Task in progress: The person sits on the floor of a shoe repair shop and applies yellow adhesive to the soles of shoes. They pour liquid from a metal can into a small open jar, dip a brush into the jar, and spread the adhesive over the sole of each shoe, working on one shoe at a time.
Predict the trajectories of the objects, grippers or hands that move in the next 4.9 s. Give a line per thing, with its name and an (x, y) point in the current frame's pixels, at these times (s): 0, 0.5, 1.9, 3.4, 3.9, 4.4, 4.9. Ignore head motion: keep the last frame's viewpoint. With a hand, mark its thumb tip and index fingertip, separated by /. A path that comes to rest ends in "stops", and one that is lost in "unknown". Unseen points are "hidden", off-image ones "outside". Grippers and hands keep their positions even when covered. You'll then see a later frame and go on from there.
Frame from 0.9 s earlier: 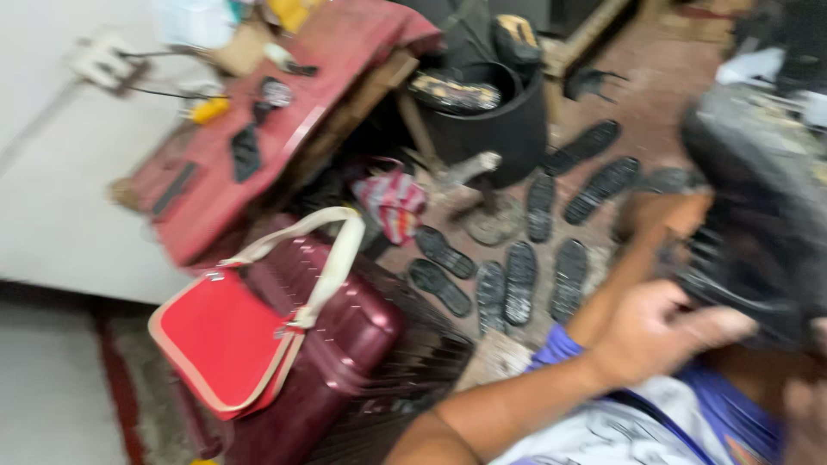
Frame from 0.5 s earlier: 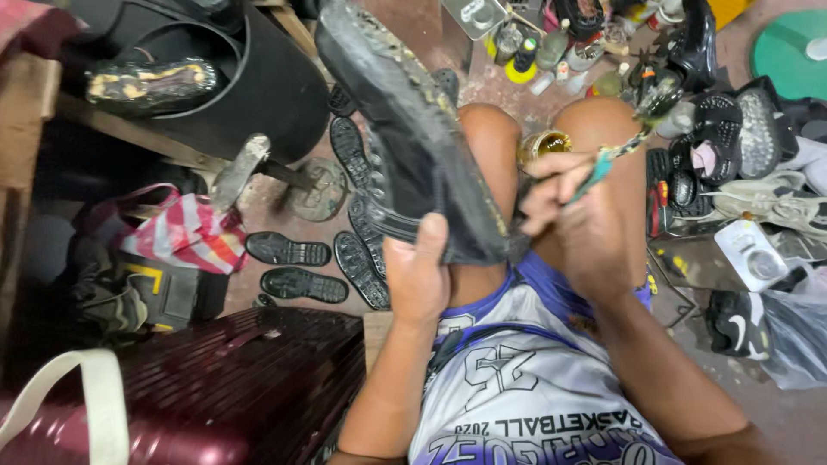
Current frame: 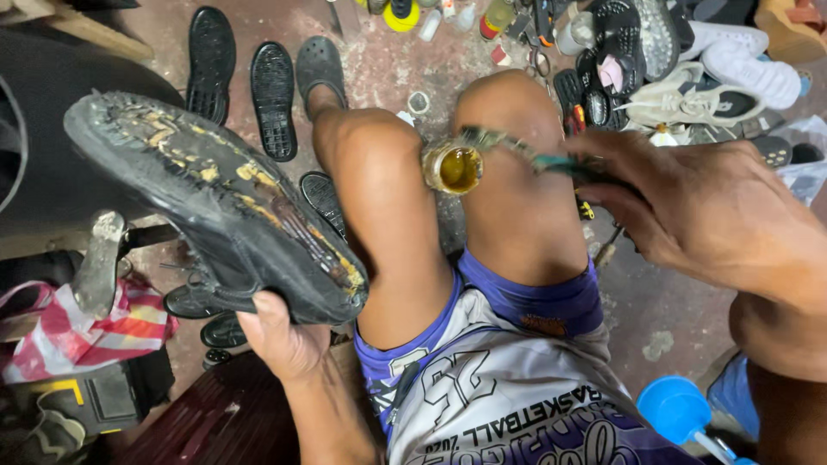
black lace-up shoe without outsole: (217, 207) (221, 178) (380, 162) (364, 162) (337, 135) (365, 145) (390, 160)
teal-handled glue brush: (549, 161) hidden (660, 91) (542, 115) (474, 210) (467, 189) (459, 148)
left hand: (264, 303)/(241, 238) (300, 280)/(254, 237) (378, 272)/(368, 194) (395, 260)/(373, 190) (362, 225)/(353, 176) (390, 235)/(384, 188) (407, 249)/(395, 195)
right hand: (595, 198)/(580, 146) (480, 216)/(487, 208) (752, 116)/(696, 97) (594, 158)/(567, 110) (498, 232)/(485, 197) (487, 210)/(476, 172) (477, 172)/(467, 126)

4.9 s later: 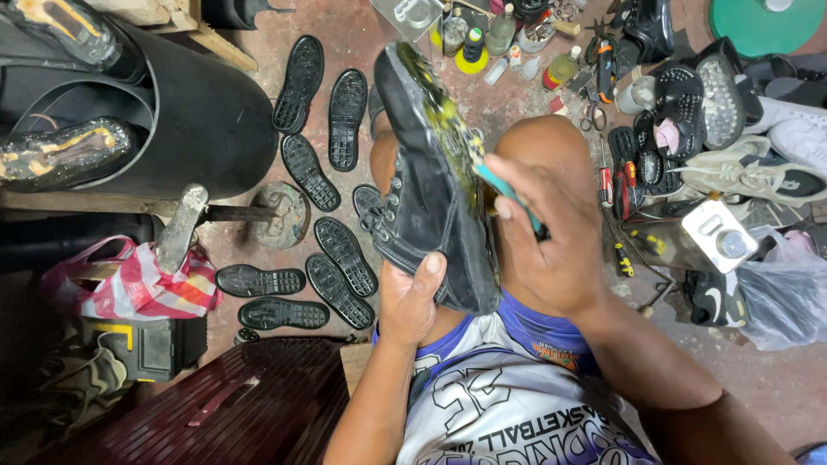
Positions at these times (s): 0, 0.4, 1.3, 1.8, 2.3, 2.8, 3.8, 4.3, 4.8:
black lace-up shoe without outsole: (434, 181) (442, 191) (407, 170) (417, 177) (428, 189) (434, 216) (222, 209) (280, 198) hidden
teal-handled glue brush: (491, 178) (497, 170) (500, 229) (490, 209) (496, 191) (502, 161) (529, 202) (506, 204) (522, 200)
left hand: (434, 257)/(434, 211) (402, 256)/(423, 212) (417, 247)/(416, 204) (429, 258)/(429, 212) (436, 276)/(433, 219) (424, 303)/(430, 238) (220, 267)/(236, 218) (295, 195)/(312, 226) (419, 65)/(411, 72)
right hand: (504, 200)/(501, 161) (508, 190)/(498, 155) (516, 248)/(508, 215) (508, 230)/(502, 196) (514, 215)/(506, 179) (521, 189)/(518, 147) (552, 225)/(559, 206) (498, 257)/(510, 236) (368, 334)/(371, 317)

